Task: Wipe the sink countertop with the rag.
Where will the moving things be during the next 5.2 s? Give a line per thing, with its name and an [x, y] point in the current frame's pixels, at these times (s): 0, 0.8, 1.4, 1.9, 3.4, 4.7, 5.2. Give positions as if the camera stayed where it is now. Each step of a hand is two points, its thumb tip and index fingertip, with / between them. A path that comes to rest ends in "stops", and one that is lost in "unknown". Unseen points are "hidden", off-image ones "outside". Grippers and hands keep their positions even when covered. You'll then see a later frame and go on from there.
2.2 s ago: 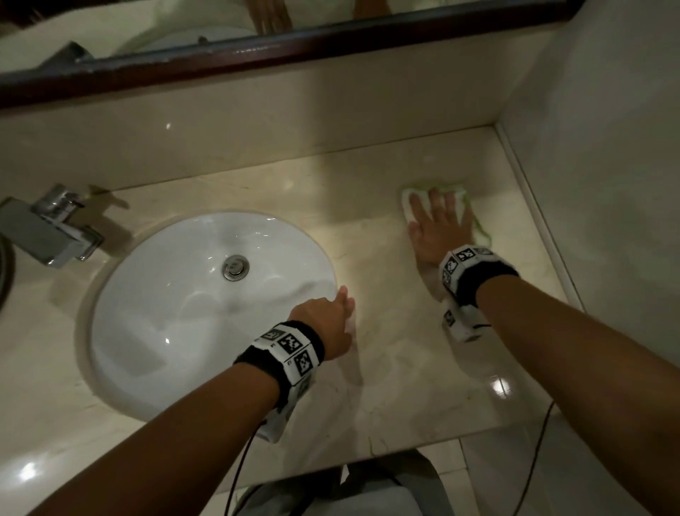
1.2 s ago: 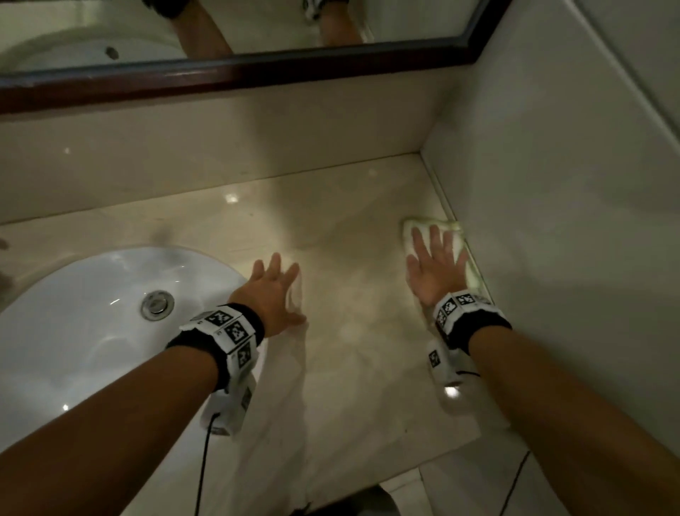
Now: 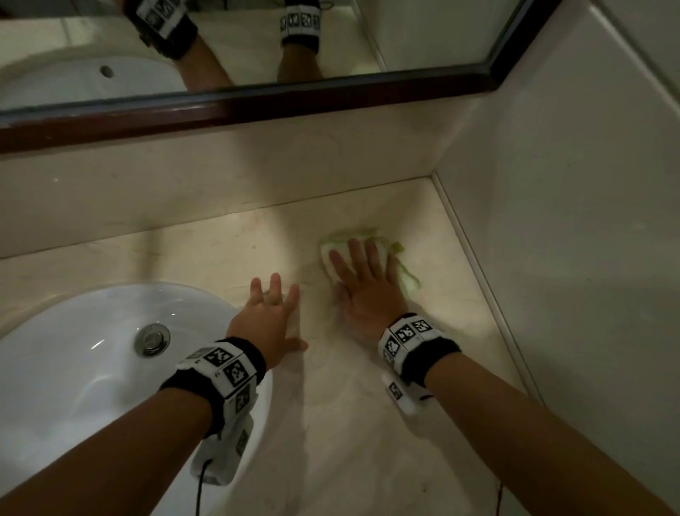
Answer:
white rag with green trim: [364, 263] [367, 239] [424, 210] [352, 228] [310, 319] [436, 245] [353, 277]
left hand: [309, 342]/[295, 281] [308, 339]/[297, 279] [307, 339]/[296, 279] [309, 341]/[298, 280] [235, 332]/[244, 292] [297, 343]/[301, 300] [296, 345]/[304, 302]
right hand: [337, 284]/[334, 251] [337, 256]/[339, 224] [397, 222]/[404, 196] [328, 247]/[326, 216] [277, 342]/[279, 305] [406, 253]/[416, 226] [323, 294]/[321, 260]

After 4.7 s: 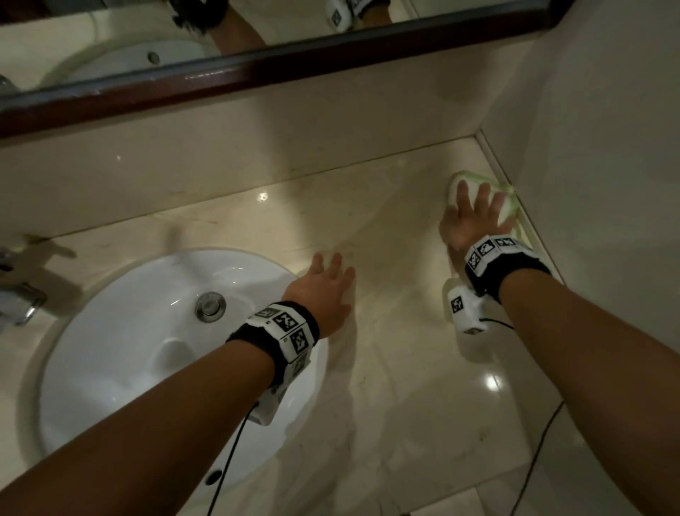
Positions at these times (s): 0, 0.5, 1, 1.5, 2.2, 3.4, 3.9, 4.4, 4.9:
white rag with green trim: [483, 204] [400, 237] [460, 234] [389, 235] [398, 216] [404, 193] [292, 215] [330, 218] [277, 227]
left hand: [349, 301]/[351, 262] [349, 303]/[354, 263] [331, 296]/[343, 264] [250, 282]/[259, 256] [219, 279]/[216, 238] [228, 278]/[220, 238] [230, 279]/[221, 237] [227, 284]/[220, 239] [167, 294]/[174, 264]
right hand: [453, 214]/[461, 187] [372, 255]/[368, 223] [434, 245]/[435, 217] [356, 238]/[367, 209] [371, 224]/[380, 197] [377, 203]/[388, 180] [260, 234]/[264, 198] [305, 229]/[308, 201] [243, 238]/[254, 207]

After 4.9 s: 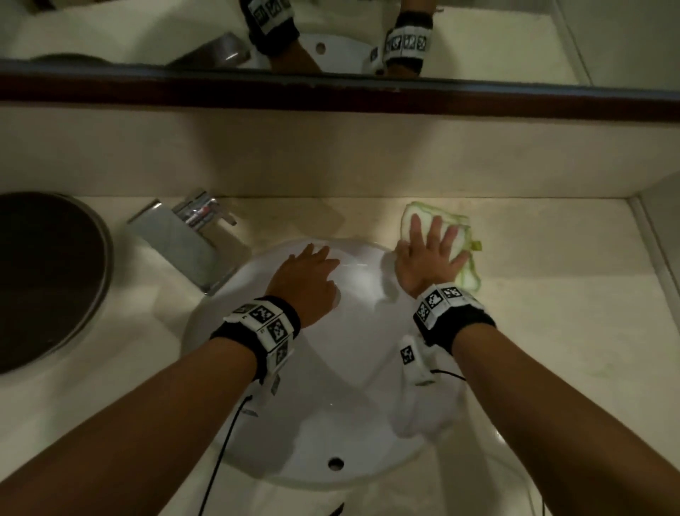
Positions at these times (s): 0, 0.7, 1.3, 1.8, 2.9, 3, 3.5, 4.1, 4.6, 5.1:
white rag with green trim: [439, 240] [292, 221] [480, 289] [515, 420] outside outside [121, 486] [112, 394] [122, 381] [108, 403]
left hand: [333, 278]/[338, 251] [253, 300]/[258, 291] [328, 310]/[332, 308] [349, 393]/[361, 376] [140, 506]/[167, 472] [112, 497]/[141, 464] outside/[34, 435] outside/[28, 393] [1, 452]/[38, 395] [23, 449]/[52, 392]
right hand: [403, 242]/[416, 215] [276, 251]/[262, 219] [449, 294]/[461, 262] [476, 411]/[494, 380] outside/[288, 478] outside/[262, 478] [65, 501]/[104, 442] [72, 409]/[87, 363] [83, 407]/[92, 360] [83, 458]/[76, 418]

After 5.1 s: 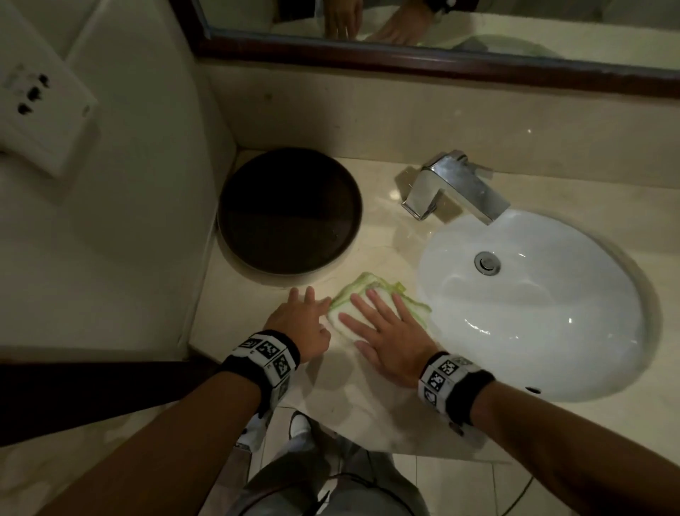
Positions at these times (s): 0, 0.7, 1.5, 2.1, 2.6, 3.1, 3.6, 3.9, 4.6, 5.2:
white rag with green trim: [374, 305] [389, 283] [376, 274] [326, 327] [390, 269] [394, 272] [399, 236] [390, 280] [374, 199] [364, 242]
round dark brown tray: [290, 211] [290, 211] [290, 211] [289, 210] [285, 224] [280, 282] [285, 322] [284, 323] [283, 332] [281, 333]
left hand: [324, 326]/[328, 293] [323, 326]/[323, 289] [308, 250]/[306, 232] [297, 257]/[295, 235] [310, 273]/[304, 244] [302, 340]/[298, 304] [296, 373]/[295, 347] [306, 325]/[279, 267] [309, 333]/[287, 268] [308, 334]/[288, 268]
right hand: [360, 341]/[346, 314] [370, 317]/[359, 289] [352, 302]/[345, 272] [323, 363]/[302, 339] [375, 296]/[363, 270] [377, 295]/[365, 268] [380, 254]/[374, 227] [369, 311]/[358, 285] [354, 216]/[348, 191] [345, 263]/[333, 239]

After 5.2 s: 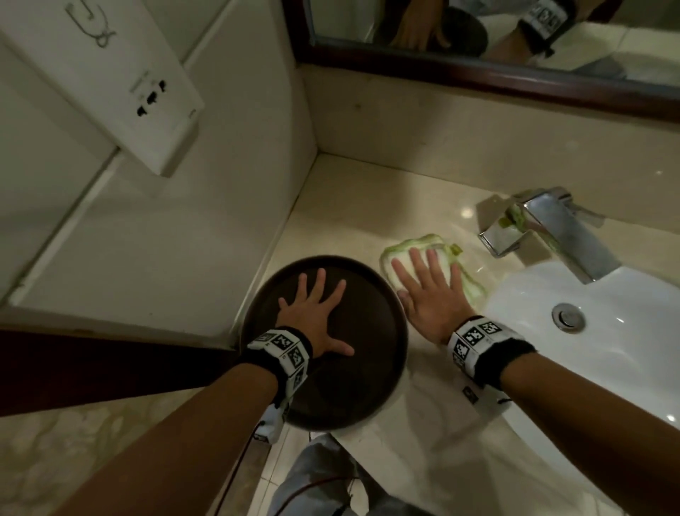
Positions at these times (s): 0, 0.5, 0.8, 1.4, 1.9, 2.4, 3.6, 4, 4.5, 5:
white rag with green trim: [428, 270] [442, 203] [433, 228] [422, 234] [421, 211] [399, 255] [402, 197] [381, 241] [378, 216] [359, 236]
round dark brown tray: [324, 343] [325, 341] [325, 342] [322, 370] stops
left hand: [351, 353]/[344, 281] [351, 353]/[343, 281] [352, 353]/[344, 280] [346, 380]/[339, 304] stops
right hand: [404, 290]/[396, 260] [416, 215]/[416, 189] [407, 245]/[403, 218] [404, 255]/[395, 232] [399, 231]/[392, 205] [389, 281]/[372, 258] [386, 216]/[374, 192] [369, 270]/[356, 252] [367, 238]/[351, 219] [340, 259]/[333, 245]

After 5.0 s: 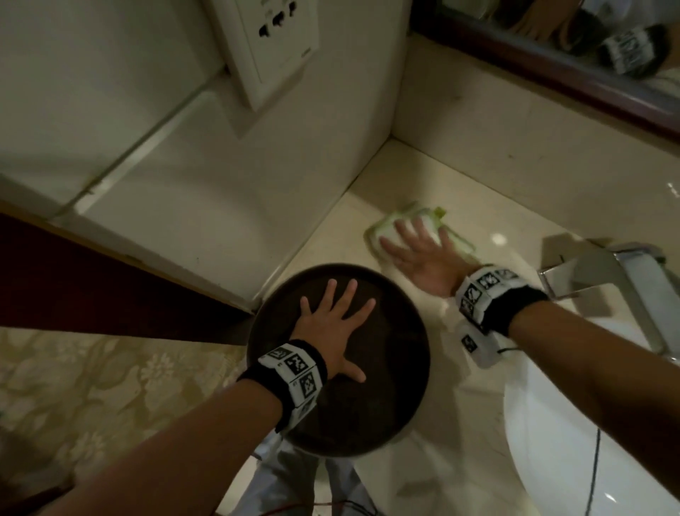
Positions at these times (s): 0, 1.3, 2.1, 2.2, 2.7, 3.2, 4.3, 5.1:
white rag with green trim: [414, 236] [407, 191] [379, 195] [390, 185] [434, 230] [393, 221] [465, 323] [499, 296]
round dark brown tray: [338, 360] [339, 359] [339, 359] [339, 359] [337, 360] [338, 358] [334, 358] [360, 309]
left hand: [363, 378]/[372, 300] [364, 376]/[373, 300] [363, 376]/[372, 299] [362, 376]/[372, 299] [364, 378]/[373, 299] [364, 377]/[373, 299] [363, 380]/[373, 300] [388, 327]/[391, 257]
right hand: [391, 255]/[382, 237] [381, 213]/[371, 196] [365, 217]/[349, 199] [375, 205]/[362, 185] [411, 248]/[399, 229] [378, 237]/[361, 221] [438, 352]/[429, 323] [465, 316]/[463, 283]

